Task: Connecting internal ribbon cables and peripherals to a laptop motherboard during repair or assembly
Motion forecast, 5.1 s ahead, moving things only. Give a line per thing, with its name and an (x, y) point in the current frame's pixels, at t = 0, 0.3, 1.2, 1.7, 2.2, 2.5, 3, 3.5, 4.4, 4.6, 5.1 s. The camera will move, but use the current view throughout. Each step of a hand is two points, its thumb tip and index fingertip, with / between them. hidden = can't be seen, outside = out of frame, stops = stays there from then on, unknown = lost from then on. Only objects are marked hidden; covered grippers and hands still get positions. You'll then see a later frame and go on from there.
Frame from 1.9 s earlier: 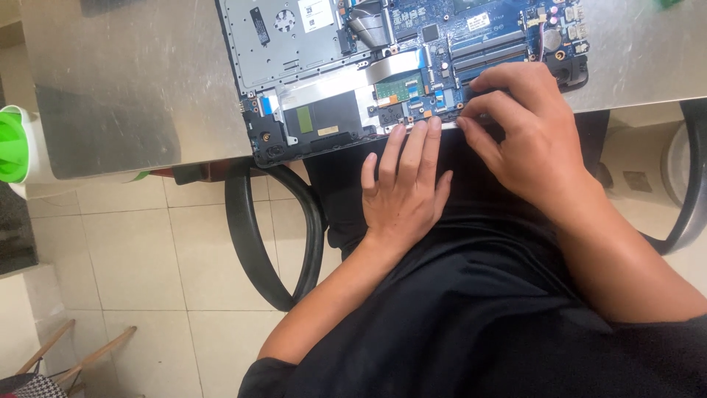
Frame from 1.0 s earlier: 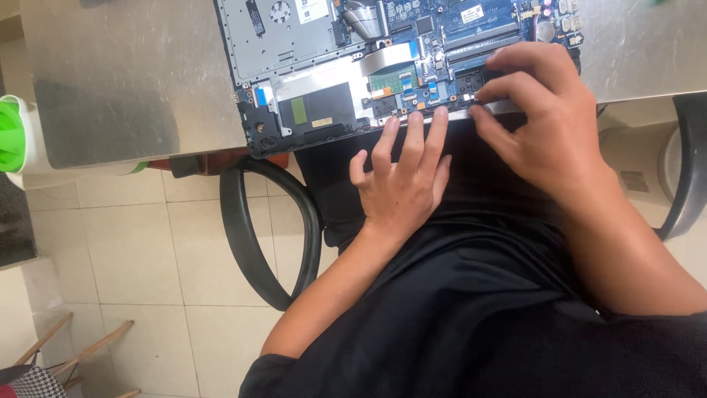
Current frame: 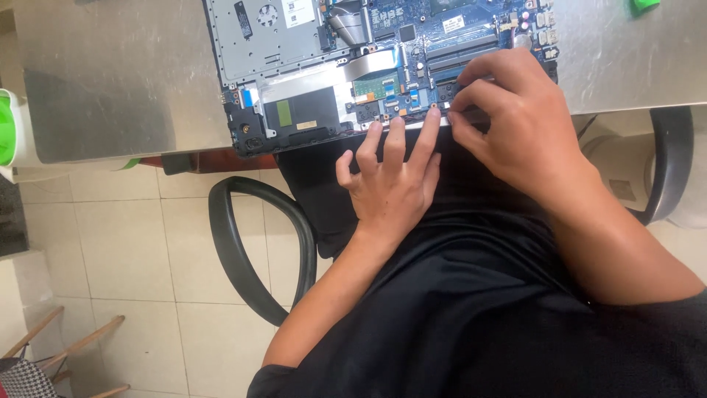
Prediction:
left hand: (431, 146)/(432, 112) (437, 150)/(422, 115) (425, 150)/(405, 120) (423, 146)/(404, 118) (413, 138)/(412, 113) (412, 141)/(417, 116) (403, 145)/(420, 119) (419, 144)/(429, 117) (446, 150)/(437, 110) (446, 149)/(438, 111) (445, 150)/(434, 116)
right hand: (452, 101)/(462, 106) (446, 102)/(457, 104) (432, 104)/(441, 102) (431, 109)/(442, 107) (432, 116)/(438, 110) (433, 112)/(441, 109) (448, 107)/(454, 100) (450, 110)/(456, 102) (475, 99)/(481, 83) (458, 106)/(467, 101) (456, 104)/(468, 100)

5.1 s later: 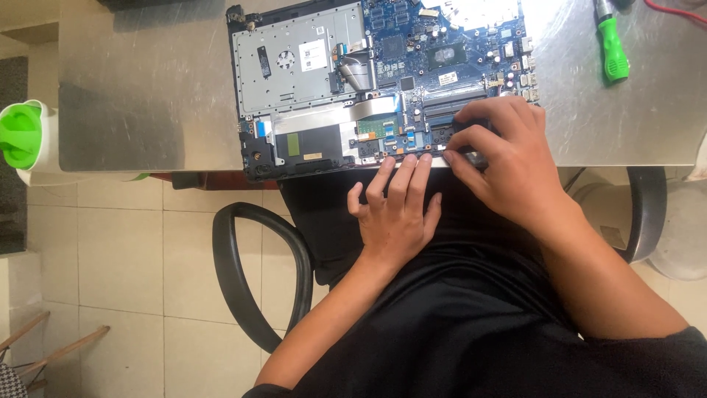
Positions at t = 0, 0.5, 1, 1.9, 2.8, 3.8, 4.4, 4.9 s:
open laptop chassis with blue motherboard: (380, 84) (380, 84) (381, 85) (383, 82) (383, 84) (382, 73) (339, 67) (309, 75)
left hand: (435, 188)/(425, 157) (440, 188)/(426, 152) (439, 188)/(424, 155) (422, 162)/(430, 144) (428, 149)/(425, 149) (422, 135)/(423, 147) (258, 163)/(239, 142) (272, 181)/(241, 145)
right hand: (445, 149)/(455, 146) (446, 152)/(454, 149) (441, 149)/(453, 152) (446, 149)/(453, 154) (448, 159)/(449, 157) (492, 135)/(505, 109) (429, 165)/(424, 149) (307, 171)/(311, 155)

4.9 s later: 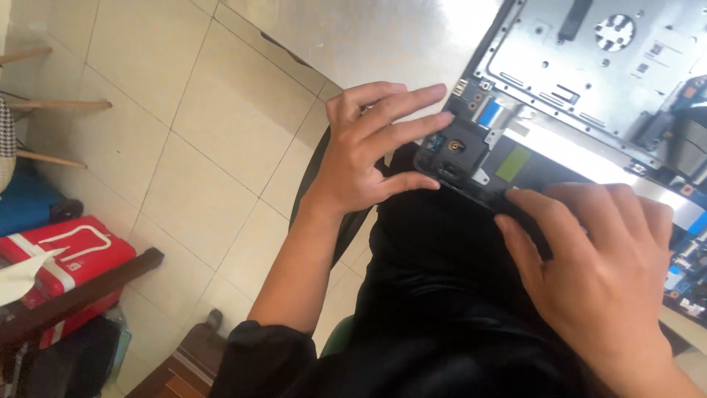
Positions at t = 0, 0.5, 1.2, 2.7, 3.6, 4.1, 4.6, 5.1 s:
open laptop chassis with blue motherboard: (663, 111) (689, 119) outside outside outside outside stops
green-handled screwdriver: outside outside outside outside outside (618, 333) (633, 329) (631, 280)
thin red and black speaker wire: hidden hidden (606, 263) (590, 258) (590, 258) (578, 246) (576, 244) (568, 238)
left hand: (445, 186)/(443, 114) (454, 191)/(445, 107) (558, 234)/(561, 232) (561, 262)/(578, 250) (541, 242)/(548, 238) (535, 245)/(545, 237) (553, 235)/(555, 219) (555, 212)/(557, 215)
right hand: (504, 211)/(527, 196) (500, 197)/(515, 205) (593, 255)/(603, 252) outside (702, 331)/outside (575, 308)/(605, 316) (586, 303)/(619, 306) (577, 240)/(588, 234)

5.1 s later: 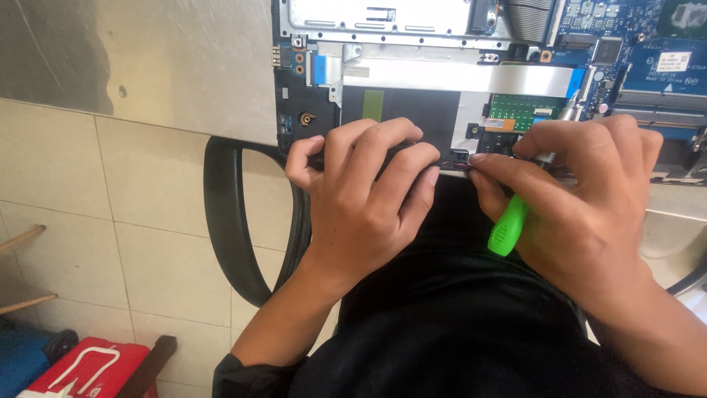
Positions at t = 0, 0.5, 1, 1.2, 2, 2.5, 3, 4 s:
open laptop chassis with blue motherboard: (532, 20) (533, 28) (534, 29) (537, 30) (542, 26) (543, 24) (549, 19) (551, 18)
green-handled screwdriver: (528, 188) (499, 200) (506, 202) (509, 204) (507, 200) (525, 210) (532, 206) (627, 215)
thin red and black speaker wire: (470, 167) (459, 174) (459, 171) (459, 170) (461, 172) (466, 173) (472, 171) (491, 180)
left hand: (425, 156)/(430, 158) (431, 161)/(437, 161) (434, 164)/(439, 168) (436, 163)/(442, 167) (436, 182)/(450, 174) (446, 186)/(449, 174) (465, 203)/(464, 175) (467, 197)/(472, 177)
right hand: (470, 169)/(478, 158) (468, 163)/(483, 160) (472, 162)/(480, 152) (469, 161)/(483, 161) (462, 152)/(487, 169) (477, 162)/(495, 171) (480, 162)/(498, 169) (514, 201)/(574, 166)

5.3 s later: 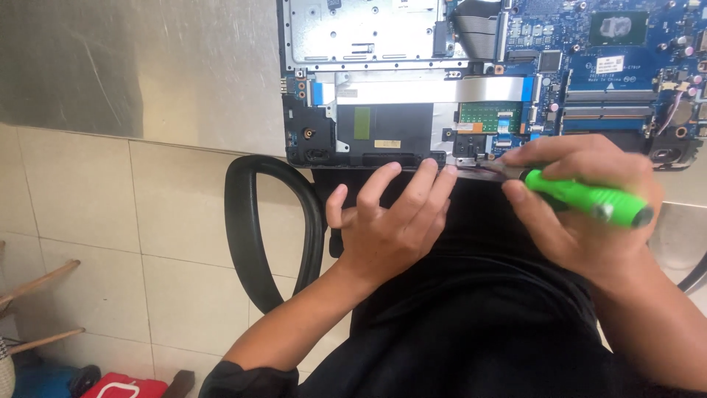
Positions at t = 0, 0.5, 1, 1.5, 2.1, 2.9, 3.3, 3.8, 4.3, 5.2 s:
green-handled screwdriver: (563, 191) (519, 186) (521, 184) (539, 177) (550, 179) (551, 178) (571, 176) (570, 175) (575, 173) (570, 177)
thin red and black speaker wire: (482, 170) (467, 169) (472, 167) (485, 164) (495, 167) (494, 166) (511, 167) (520, 167) stops
left hand: (436, 198)/(445, 170) (428, 194)/(427, 193) (439, 186)/(448, 165) (432, 185)/(447, 170) (447, 184)/(469, 166) (455, 186)/(474, 170) (464, 189)/(488, 168) (504, 208)/(502, 166) (500, 188)/(509, 165) (506, 195)/(506, 168)
right hand: (508, 180)/(535, 185) (470, 177)/(481, 164) (483, 163)/(489, 162) (494, 156)/(504, 153) (500, 171)/(521, 157) (506, 166)/(528, 168) (514, 174)/(537, 158) (520, 167)/(540, 161) (529, 160)/(547, 155) (524, 167)/(543, 154)

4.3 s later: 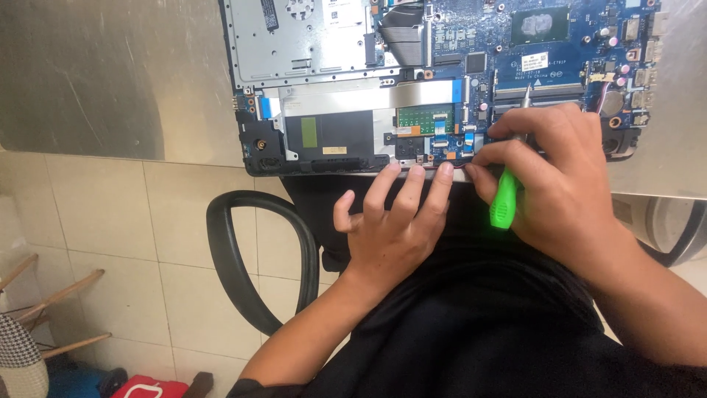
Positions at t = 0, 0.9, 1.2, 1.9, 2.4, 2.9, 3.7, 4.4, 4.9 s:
open laptop chassis with blue motherboard: (425, 50) (426, 50) (427, 50) (427, 58) (425, 69) (420, 67) (421, 66) (428, 66) (433, 66)
green-handled screwdriver: (511, 171) (506, 175) (506, 173) (498, 173) (498, 191) (479, 187) (489, 185) (507, 182) (517, 186)
left hand: (443, 189)/(446, 167) (447, 195)/(444, 169) (446, 192)/(447, 171) (439, 202)/(443, 178) (438, 213)/(442, 182) (431, 213)/(442, 180) (431, 215)/(440, 179) (445, 211)/(450, 180) (442, 208)/(457, 180)
right hand: (469, 161)/(485, 155) (465, 167)/(480, 154) (464, 169)/(482, 153) (463, 170)/(490, 161) (462, 173)/(471, 167) (462, 161)/(473, 172) (462, 164)/(468, 169) (474, 166)/(481, 168) (479, 169)/(491, 172)

